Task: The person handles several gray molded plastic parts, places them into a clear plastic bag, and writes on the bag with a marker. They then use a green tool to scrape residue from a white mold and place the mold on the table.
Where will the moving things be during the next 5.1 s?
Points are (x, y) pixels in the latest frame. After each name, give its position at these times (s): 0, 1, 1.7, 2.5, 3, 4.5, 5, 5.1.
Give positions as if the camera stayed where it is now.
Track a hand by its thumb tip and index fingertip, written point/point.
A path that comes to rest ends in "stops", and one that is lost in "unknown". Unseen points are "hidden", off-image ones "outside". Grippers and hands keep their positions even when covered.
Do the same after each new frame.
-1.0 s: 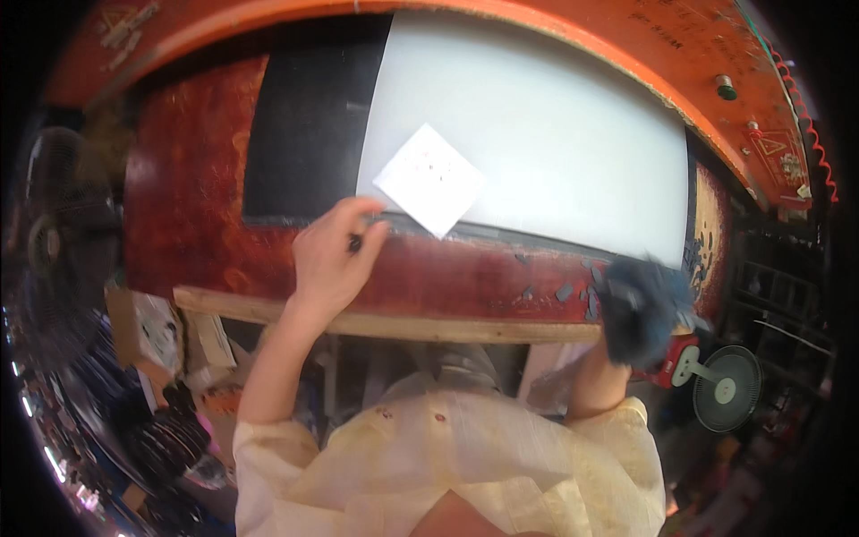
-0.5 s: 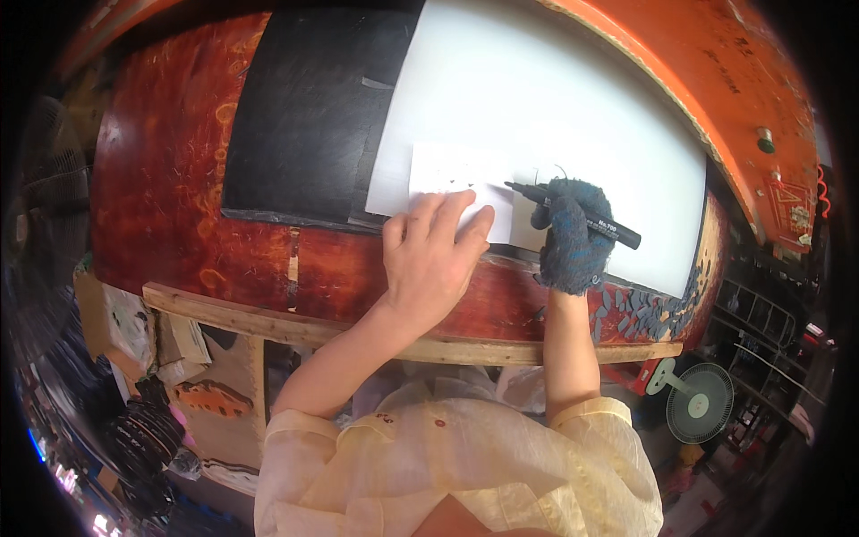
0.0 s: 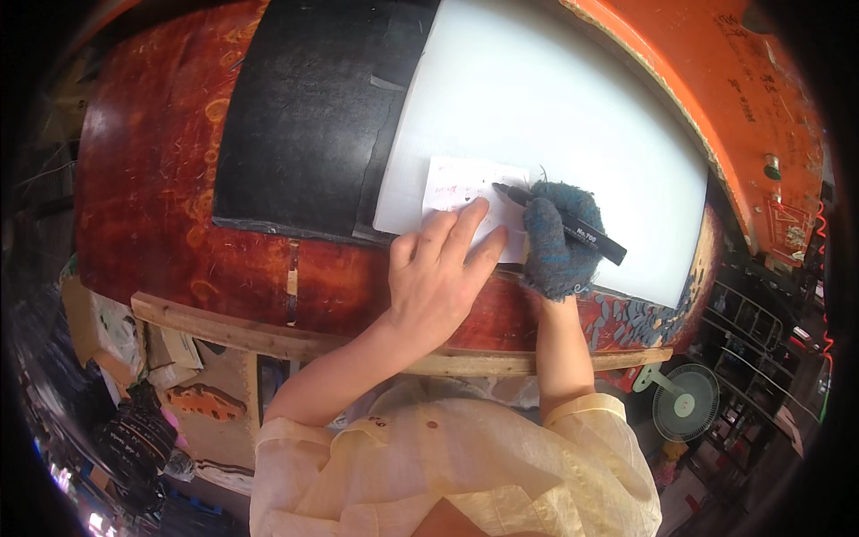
white paper note: (475, 205) (476, 207) (478, 207) (430, 203) (270, 126) (209, 421) (223, 496) (216, 498)
black marker pen: (561, 223) (579, 229) (574, 218) (588, 273) (542, 276) hidden hidden hidden
left hand: (474, 259)/(494, 233) (474, 259)/(495, 232) (479, 262)/(492, 232) (488, 260)/(468, 196) (442, 285)/(466, 220) (183, 428)/(201, 372) (200, 524)/(222, 482) (192, 522)/(217, 484)
right hand: (532, 201)/(532, 192) (567, 205)/(560, 199) (556, 196)/(555, 193) (569, 257)/(569, 248) (488, 271)/(489, 273) unknown

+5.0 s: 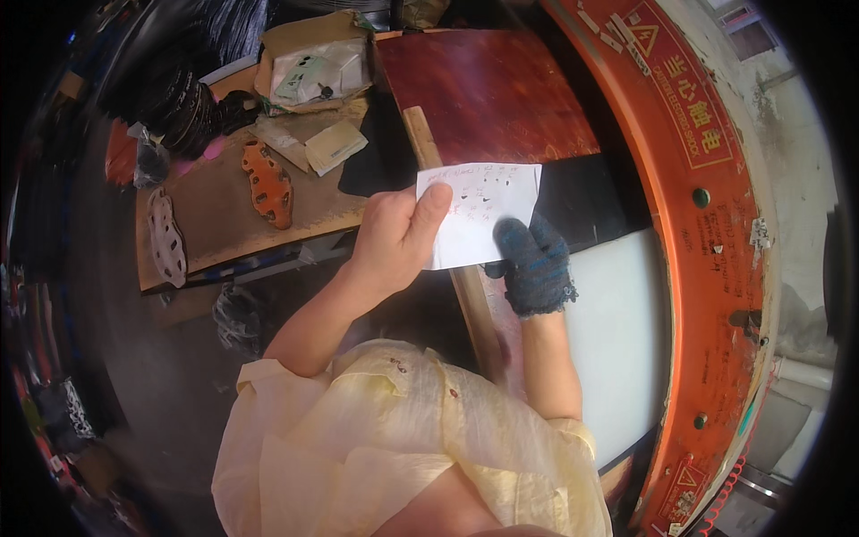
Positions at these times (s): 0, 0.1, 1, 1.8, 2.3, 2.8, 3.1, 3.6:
white paper note: (476, 213) (459, 206) (301, 219) (327, 199) (305, 180) stops
stack of gray perforated shoe parts: (166, 238) (166, 238) (166, 238) (166, 238) (166, 238) (169, 235) (170, 239) (169, 275)
flat tan strip: (282, 142) (282, 142) (282, 142) (296, 136) (307, 148) stops
left hand: (444, 187)/(444, 211) (423, 175)/(429, 205) (287, 210)/(288, 221) (309, 195)/(308, 199) (295, 201)/(291, 195) (184, 225)/(150, 217) (181, 226)/(152, 219) (170, 284)/(163, 265)
right hand: (501, 227)/(491, 212) (492, 218)/(480, 204) (380, 220)/(393, 210) (320, 152)/(330, 127) (328, 172)/(340, 160) (303, 265)/(312, 256) (317, 322)/(326, 317) (237, 271)/(243, 259)

